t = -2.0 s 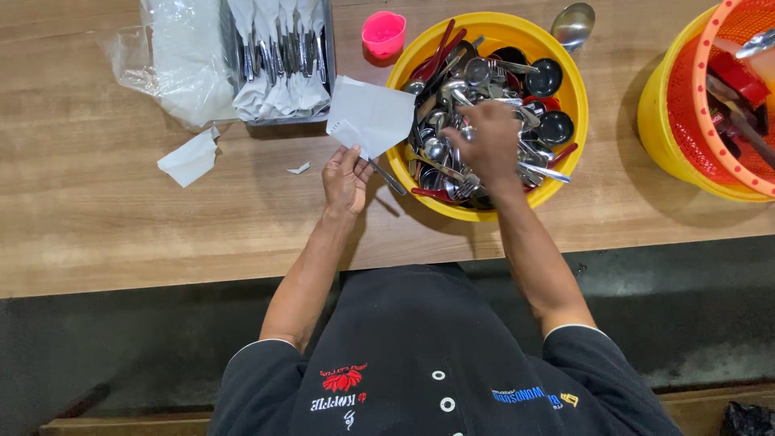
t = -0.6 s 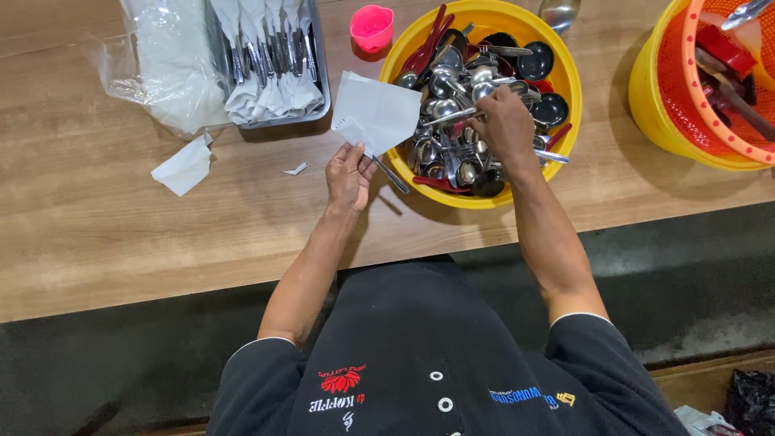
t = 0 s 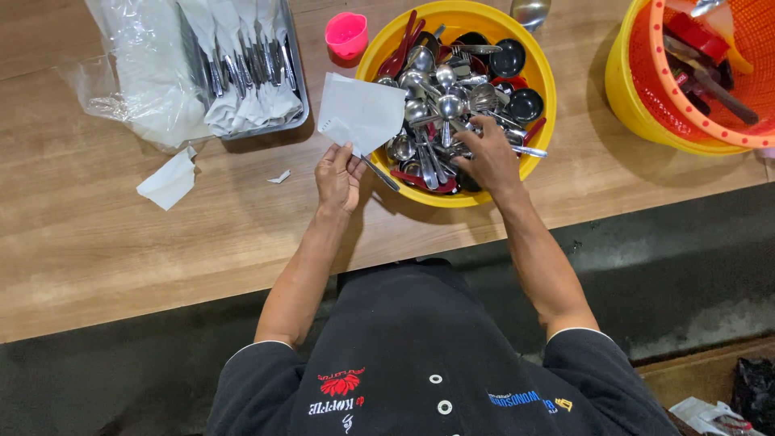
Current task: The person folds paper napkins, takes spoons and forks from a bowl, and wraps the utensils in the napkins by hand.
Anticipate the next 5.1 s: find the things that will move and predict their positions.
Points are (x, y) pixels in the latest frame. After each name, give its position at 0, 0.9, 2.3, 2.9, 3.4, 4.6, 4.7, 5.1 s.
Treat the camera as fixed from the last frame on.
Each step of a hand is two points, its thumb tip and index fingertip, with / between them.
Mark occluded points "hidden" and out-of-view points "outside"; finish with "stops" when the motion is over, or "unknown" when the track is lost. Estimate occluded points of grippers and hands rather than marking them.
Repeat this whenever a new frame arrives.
white paper napkin: (361, 113) (359, 115) (362, 111) (356, 110) (344, 106) (348, 111) (353, 112) (368, 107)
right hand: (455, 159)/(459, 136) (444, 112)/(460, 100) (457, 124)/(466, 97) (448, 154)/(454, 142) (458, 97)/(460, 97) (430, 167)/(425, 147) (430, 171)/(429, 148) (435, 175)/(434, 155)

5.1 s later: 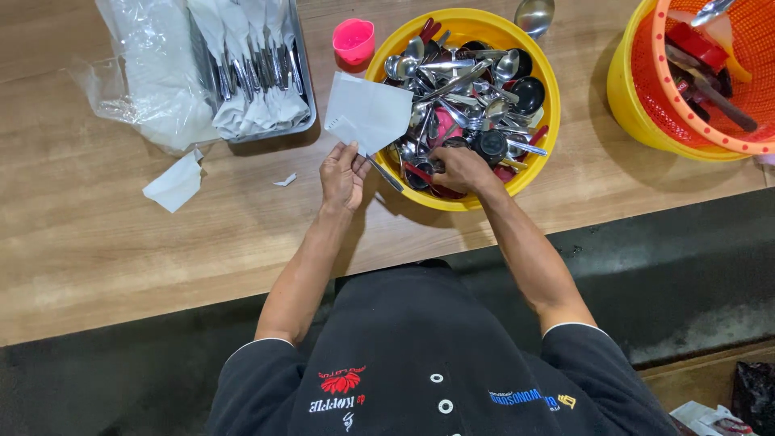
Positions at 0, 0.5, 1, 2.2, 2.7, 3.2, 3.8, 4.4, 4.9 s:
white paper napkin: (367, 111) (374, 108) (371, 109) (355, 112) (356, 110) (364, 113) (360, 121) (359, 129) (338, 131)
metal fork: (373, 163) (377, 161) (378, 160) (367, 163) (368, 163) (360, 162) (349, 168) stops
metal spoon: hidden hidden hidden hidden (363, 123) (351, 151) (340, 158) (348, 162) (351, 164)
left hand: (354, 144)/(355, 140) (360, 141)/(360, 137) (360, 140)/(359, 138) (344, 144)/(347, 139) (346, 145)/(346, 136) (349, 148)/(351, 143) (347, 156)/(348, 150) (335, 164)/(347, 156) (338, 164)/(348, 158)
right hand: (433, 179)/(432, 159) (462, 155)/(454, 144) (459, 132)/(457, 131) (425, 107)/(436, 102) (383, 139)/(373, 129) (353, 162)/(353, 152) (354, 180)/(338, 164) (363, 183)/(347, 169) (365, 178)/(363, 175)

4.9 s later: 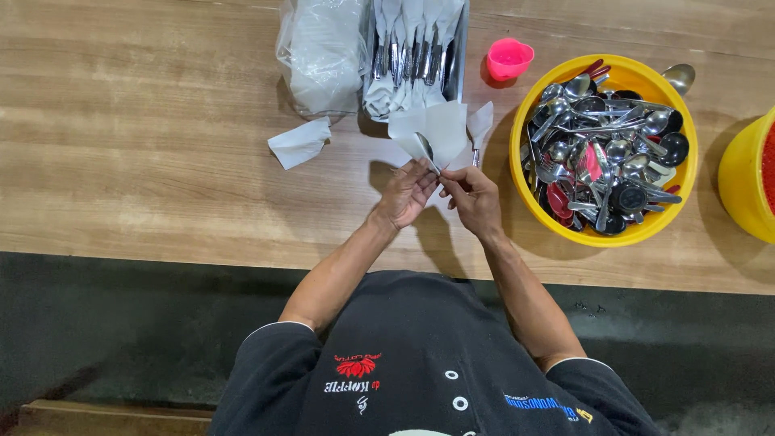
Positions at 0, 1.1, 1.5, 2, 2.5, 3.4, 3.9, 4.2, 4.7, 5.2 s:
white paper napkin: (430, 131) (406, 140) (399, 137) (393, 141) (401, 129) (404, 110) (400, 112) (398, 112) (405, 113) (440, 122)
metal fork: (436, 171) (433, 175) (429, 174) (424, 175) (424, 171) (432, 154) (434, 155) (429, 153) (428, 163) (428, 163)
left hand: (421, 161)/(429, 159) (421, 166)/(425, 157) (422, 160)/(424, 155) (419, 160)/(420, 153) (419, 162)/(420, 153) (421, 144)/(428, 139) (421, 143)/(426, 138) (422, 138)/(422, 135) (423, 144)/(430, 143) (438, 161)/(435, 160)
right hand: (444, 180)/(443, 177) (445, 180)/(442, 183) (437, 181)/(436, 183) (435, 176)/(431, 183) (431, 181)/(425, 180) (444, 164)/(426, 181) (449, 157)/(456, 184) (436, 165)/(431, 174) (434, 154)/(444, 133) (452, 90)/(460, 89)

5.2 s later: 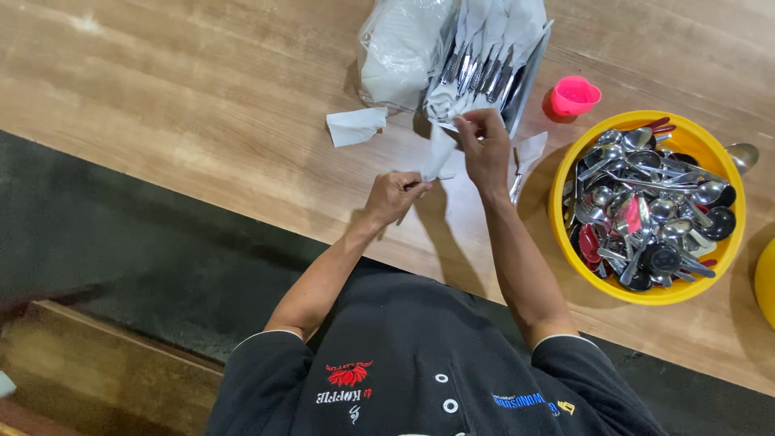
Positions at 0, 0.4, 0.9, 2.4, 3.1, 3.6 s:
white paper napkin: (440, 148) (435, 146) (443, 156) (390, 116) (385, 123) (379, 133)
metal fork: (420, 184) (414, 186) (413, 195) (412, 171) (402, 173) (403, 179)
metal spoon: (420, 184) (414, 186) (413, 195) (412, 171) (402, 173) (403, 179)
left hand: (430, 184)/(428, 183) (422, 181)/(417, 176) (419, 182)/(419, 190) (402, 154)/(409, 152) (394, 150)/(400, 150) (397, 159)/(401, 157)
right hand: (456, 121)/(465, 122) (422, 170)/(439, 171) (433, 172)/(434, 170) (433, 189)/(412, 191) (407, 204)/(410, 177) (408, 192)/(404, 187)

